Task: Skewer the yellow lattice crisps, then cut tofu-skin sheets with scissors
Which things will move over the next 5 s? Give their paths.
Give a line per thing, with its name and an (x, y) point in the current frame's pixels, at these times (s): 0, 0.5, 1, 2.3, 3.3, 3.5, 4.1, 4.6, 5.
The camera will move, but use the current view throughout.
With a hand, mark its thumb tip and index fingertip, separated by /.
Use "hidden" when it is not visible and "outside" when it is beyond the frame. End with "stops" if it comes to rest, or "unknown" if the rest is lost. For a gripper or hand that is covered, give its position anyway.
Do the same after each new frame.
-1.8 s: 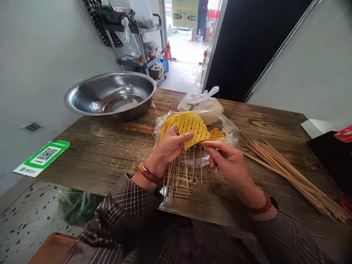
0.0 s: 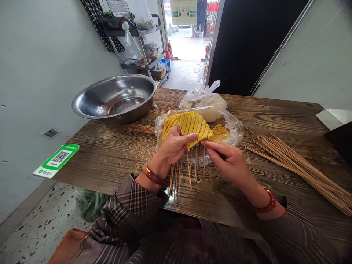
left hand: (200, 136)/(198, 123) (200, 136)/(199, 125) (203, 139)/(198, 124) (205, 139)/(200, 124) (204, 138)/(196, 124) (205, 139)/(196, 124) (204, 141)/(196, 127) (206, 143)/(197, 129) (206, 143)/(197, 130)
right hand: (208, 151)/(199, 143) (208, 151)/(200, 143) (209, 149)/(200, 142) (208, 148)/(203, 146) (207, 149)/(202, 148) (207, 150)/(202, 147) (208, 149)/(203, 148) (208, 148)/(204, 149) (208, 148)/(206, 150)

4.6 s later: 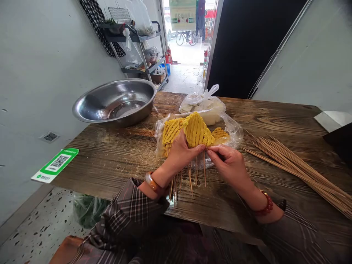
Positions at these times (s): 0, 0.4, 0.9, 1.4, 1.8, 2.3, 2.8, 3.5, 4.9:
left hand: (206, 146)/(196, 132) (206, 147)/(196, 134) (204, 141)/(197, 130) (203, 141)/(196, 129) (202, 140)/(195, 129) (202, 141)/(195, 130) (205, 143)/(197, 131) (203, 139)/(199, 131) (202, 138)/(198, 130)

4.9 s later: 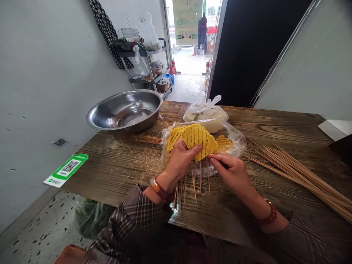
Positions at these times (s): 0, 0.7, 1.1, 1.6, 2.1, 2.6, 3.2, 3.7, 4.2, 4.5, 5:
left hand: (206, 146)/(202, 138) (210, 149)/(206, 141) (200, 140)/(199, 135) (201, 144)/(200, 136) (197, 140)/(195, 132) (199, 141)/(197, 133) (202, 143)/(200, 135) (202, 143)/(202, 136) (193, 135)/(193, 131) (194, 137)/(195, 132) (198, 139)/(199, 134)
right hand: (211, 160)/(206, 159) (211, 159)/(211, 164) (211, 160)/(210, 166) (210, 162)/(208, 166) (210, 162)/(205, 158) (211, 161)/(206, 158) (211, 161)/(209, 164) (211, 160)/(212, 167) (210, 162)/(207, 160) (211, 160)/(207, 160) (212, 160)/(211, 165)

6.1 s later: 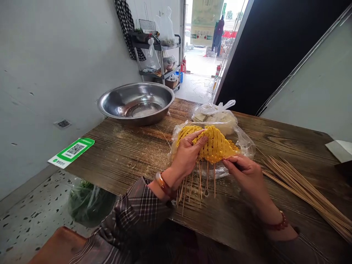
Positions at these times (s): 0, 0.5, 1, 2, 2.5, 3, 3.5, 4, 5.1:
yellow lattice crisp: (216, 144) (215, 144) (206, 140) (214, 140) (208, 139) (206, 135) stops
yellow lattice crisp: (234, 147) (234, 147) (234, 147) (234, 147) (234, 147) (234, 147) (234, 147) (227, 149) (226, 147)
bamboo skewer: (224, 161) (224, 162) (223, 158) (253, 165) (245, 178) (229, 170) (221, 184) stops
left hand: (211, 137)/(210, 131) (212, 139)/(212, 132) (207, 134)/(205, 128) (194, 123)/(190, 115) (192, 125)/(186, 113) (213, 141)/(213, 126) (223, 161)/(227, 154) (222, 160)/(226, 156) (222, 161)/(224, 155)
right hand: (224, 161)/(223, 164) (221, 162)/(224, 166) (219, 164)/(219, 156) (247, 164)/(237, 160) (229, 157)/(222, 153) (217, 149)/(211, 150) (241, 159)/(238, 157) (231, 155)/(231, 155) (227, 155)/(226, 151)

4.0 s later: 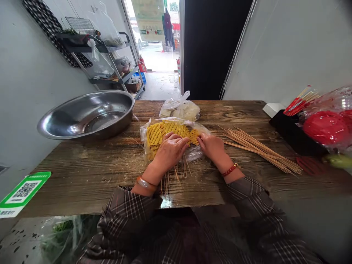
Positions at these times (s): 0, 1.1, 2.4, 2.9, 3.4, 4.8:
yellow lattice crisp: (194, 136) (195, 135) (194, 133) (194, 122) (177, 140) (171, 134)
left hand: (189, 146)/(192, 142) (190, 147)/(191, 142) (189, 149)/(188, 148) (178, 138)/(184, 135) (178, 146)/(184, 141) (171, 132)/(173, 126)
right hand: (198, 139)/(199, 140) (196, 141)/(196, 138) (198, 132)/(197, 132) (198, 115)/(199, 113) (176, 134)/(174, 129) (224, 128)/(225, 129)

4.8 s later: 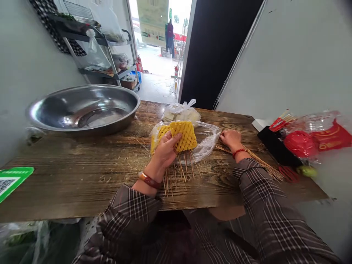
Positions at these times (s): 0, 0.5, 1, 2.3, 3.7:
bamboo skewer: (222, 134) (226, 123) (192, 145) (189, 148) (189, 147)
left hand: (184, 134)/(184, 129) (183, 134)/(183, 130) (182, 135)/(181, 127) (183, 137)/(177, 123) (186, 138)/(181, 129)
right hand: (221, 135)/(222, 137) (227, 118)/(225, 119) (198, 148)/(193, 144) (193, 154)/(185, 146) (193, 153)/(185, 145)

